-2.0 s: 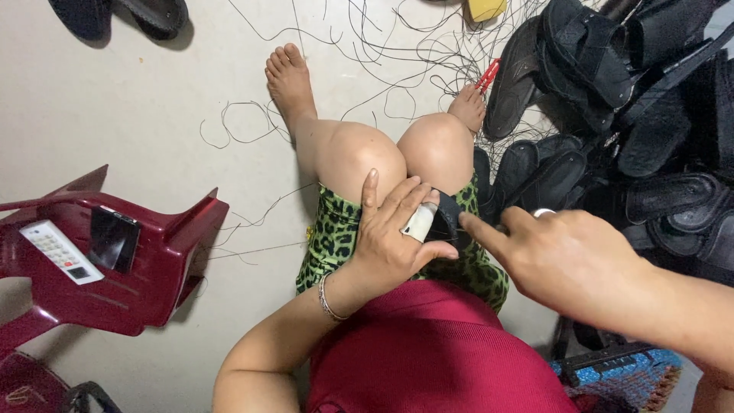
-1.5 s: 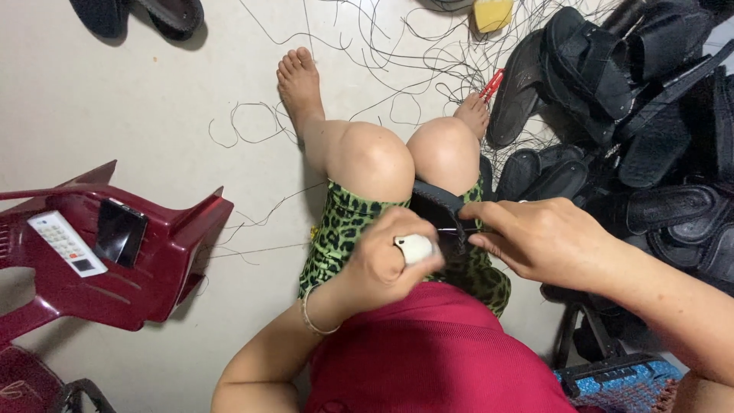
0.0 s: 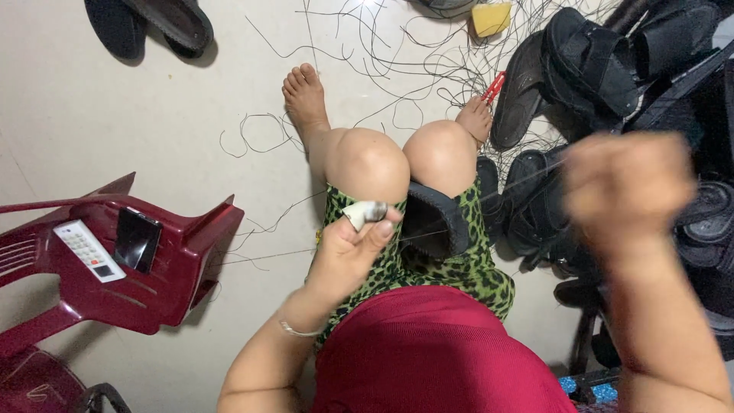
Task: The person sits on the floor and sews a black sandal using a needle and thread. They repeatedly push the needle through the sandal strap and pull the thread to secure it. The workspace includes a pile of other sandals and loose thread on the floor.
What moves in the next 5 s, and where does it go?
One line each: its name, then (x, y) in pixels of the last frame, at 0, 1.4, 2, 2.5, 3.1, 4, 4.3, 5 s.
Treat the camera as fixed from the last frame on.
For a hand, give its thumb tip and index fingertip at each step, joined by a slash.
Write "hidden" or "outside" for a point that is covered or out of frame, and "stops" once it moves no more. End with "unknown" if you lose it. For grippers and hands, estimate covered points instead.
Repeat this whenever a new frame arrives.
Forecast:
black sandal: (435, 220) (435, 220) (444, 228) (439, 236) (447, 242) (450, 240) (441, 235) (447, 250)
sewing awl needle: hidden hidden hidden hidden (472, 273) (461, 273) (457, 273) hidden
black sewing thread: (505, 189) (446, 254) (362, 232) (424, 276) hidden hidden (450, 283) hidden
left hand: (396, 234)/(400, 235) (438, 264)/(422, 263) (292, 236)/(262, 226) (411, 291)/(390, 292) (461, 293)/(441, 238) (466, 278)/(448, 224) (444, 282)/(444, 281) (443, 281)/(447, 260)
right hand: (578, 168)/(575, 166) (439, 259)/(437, 255) (484, 242)/(479, 203) (482, 268)/(492, 228) (500, 292)/(475, 268) (480, 270)/(475, 261) (476, 278)/(478, 268) (537, 303)/(497, 273)

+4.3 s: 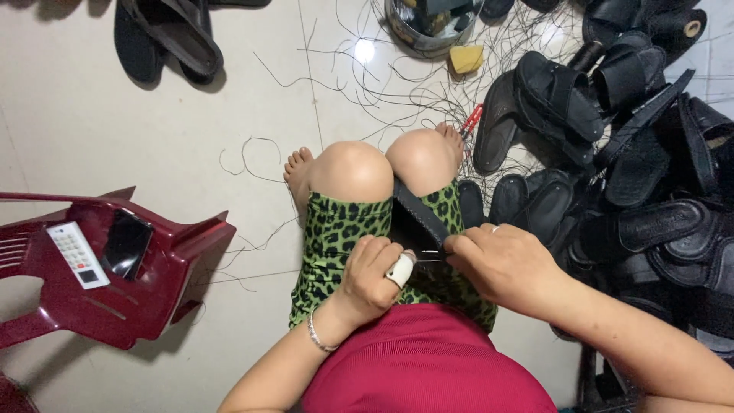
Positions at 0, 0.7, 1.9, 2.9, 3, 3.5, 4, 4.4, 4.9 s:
sewing awl needle: (432, 254) hidden (449, 256) (436, 252) (437, 252) (434, 252) (434, 253) (433, 256) (453, 258)
left hand: (419, 260)/(419, 257) (419, 260)/(422, 239) (445, 267)/(426, 217) (417, 256)/(420, 253) (419, 254)/(413, 257) (429, 278)/(410, 275) (430, 286)/(419, 287) (413, 264)/(415, 246) (416, 257)/(415, 242)
right hand: (451, 258)/(452, 248) (509, 282)/(469, 251) (487, 266)/(457, 256) (451, 257)/(446, 242) (451, 258)/(446, 244) (450, 258)/(445, 242) (450, 260)/(445, 241) (450, 262)/(442, 248) (483, 273)/(456, 254)

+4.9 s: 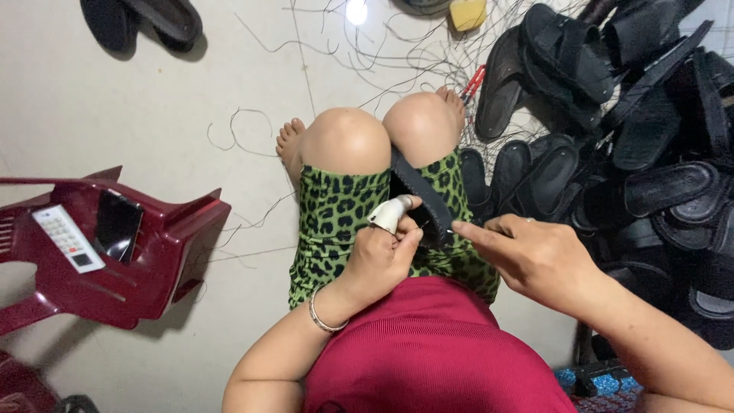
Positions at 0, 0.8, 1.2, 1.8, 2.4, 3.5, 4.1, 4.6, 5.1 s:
black sandal: (422, 201) (410, 197) (412, 198) (412, 193) (412, 193) (412, 193) (412, 193) (412, 193) (400, 187)
sewing awl needle: (454, 233) (437, 231) (428, 230) hidden hidden hidden hidden hidden hidden
black sewing thread: (429, 243) (430, 240) (425, 237) (454, 230) (430, 241) (471, 224) (392, 223) (426, 242) (380, 241)
left hand: (416, 233)/(414, 218) (422, 244)/(418, 211) (417, 240)/(412, 194) (432, 231)/(421, 228) (401, 245)/(410, 218) (370, 268)/(365, 274) (232, 156)/(264, 169) (417, 262)/(415, 234) (328, 237)/(295, 219)
right hand: (486, 247)/(457, 228) (474, 245)/(449, 228) (457, 237)/(446, 226) (476, 236)/(475, 259) (477, 219)/(475, 224) (561, 211)/(550, 193) (483, 211)/(467, 253) (435, 233)/(430, 231) (428, 204)/(417, 184)

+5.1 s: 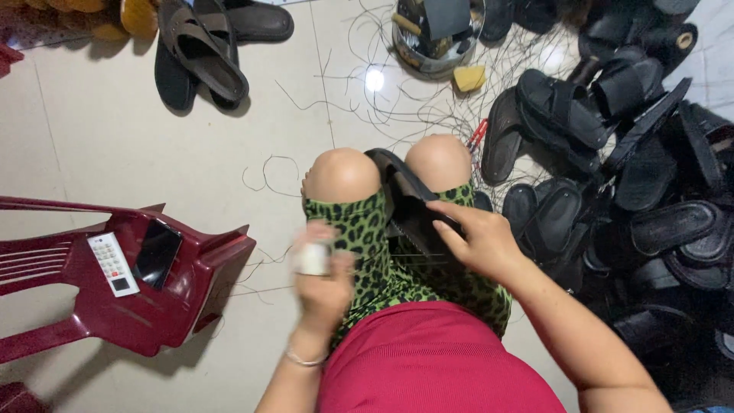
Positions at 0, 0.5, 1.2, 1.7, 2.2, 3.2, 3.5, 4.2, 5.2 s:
black sandal: (413, 206) (422, 207) (417, 197) (419, 193) (423, 193) (421, 189) (419, 186) (421, 195) (422, 188)
sewing awl needle: hidden hidden (453, 260) (464, 258) (467, 257) (465, 255) (443, 251) hidden (471, 251)
left hand: (349, 250)/(322, 232) (340, 255)/(320, 278) (448, 277)/(428, 213) (454, 272)/(434, 211) (460, 273)/(437, 213) (459, 267)/(441, 210) (453, 271)/(438, 213) (453, 277)/(433, 222) (463, 261)/(444, 211)
right hand: (438, 222)/(428, 205) (487, 211)/(493, 171) (483, 276)/(459, 259) (491, 275)/(465, 257) (496, 273)/(469, 252) (491, 274)/(471, 254) (459, 260)/(461, 254) (515, 282)/(488, 254) (498, 271)/(473, 247)

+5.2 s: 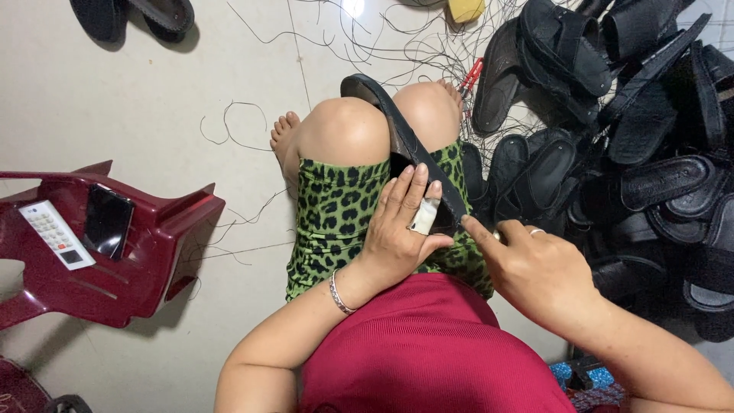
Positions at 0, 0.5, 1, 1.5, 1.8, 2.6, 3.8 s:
sewing awl needle: (466, 228) (461, 231) (457, 233) (452, 236) (452, 237) hidden (445, 231)
left hand: (456, 238)/(438, 185) (446, 248)/(428, 201) (425, 247)/(413, 245) (444, 252)/(431, 195) (445, 251)/(432, 194) (452, 238)/(437, 187) (427, 249)/(431, 226)
right hand: (495, 251)/(469, 225) (467, 240)/(462, 231) (516, 266)/(485, 237) (484, 251)/(460, 235) (483, 251)/(460, 237) (487, 246)/(465, 226) (483, 254)/(466, 233)

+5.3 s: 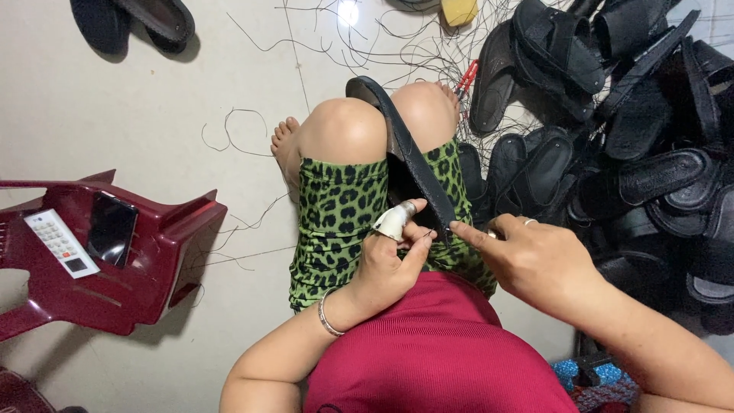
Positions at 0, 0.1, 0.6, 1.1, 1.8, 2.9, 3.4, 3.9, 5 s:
black sandal: (409, 163) (408, 162) (407, 156) (410, 166) (413, 161) (413, 161) (413, 161) (413, 161) (406, 148)
sewing awl needle: (456, 233) (457, 234) (444, 232) (431, 231) hidden hidden hidden hidden (460, 228)
black sewing thread: (436, 237) (436, 237) (434, 235) (422, 237) (462, 240) (484, 215) (387, 228) (457, 229) hidden
left hand: (426, 239)/(424, 203) (429, 239)/(428, 203) (428, 231)/(419, 196) (421, 228)/(416, 214) (450, 247)/(430, 231) (378, 263)/(351, 274) (226, 154)/(266, 161) (444, 251)/(438, 228) (452, 238)/(426, 179)
right hand: (489, 247)/(459, 231) (493, 253)/(462, 232) (478, 246)/(455, 224) (458, 236)/(452, 225) (481, 240)/(472, 256) (663, 135)/(678, 114) (479, 245)/(468, 262) (468, 225)/(464, 227) (508, 247)/(462, 218)

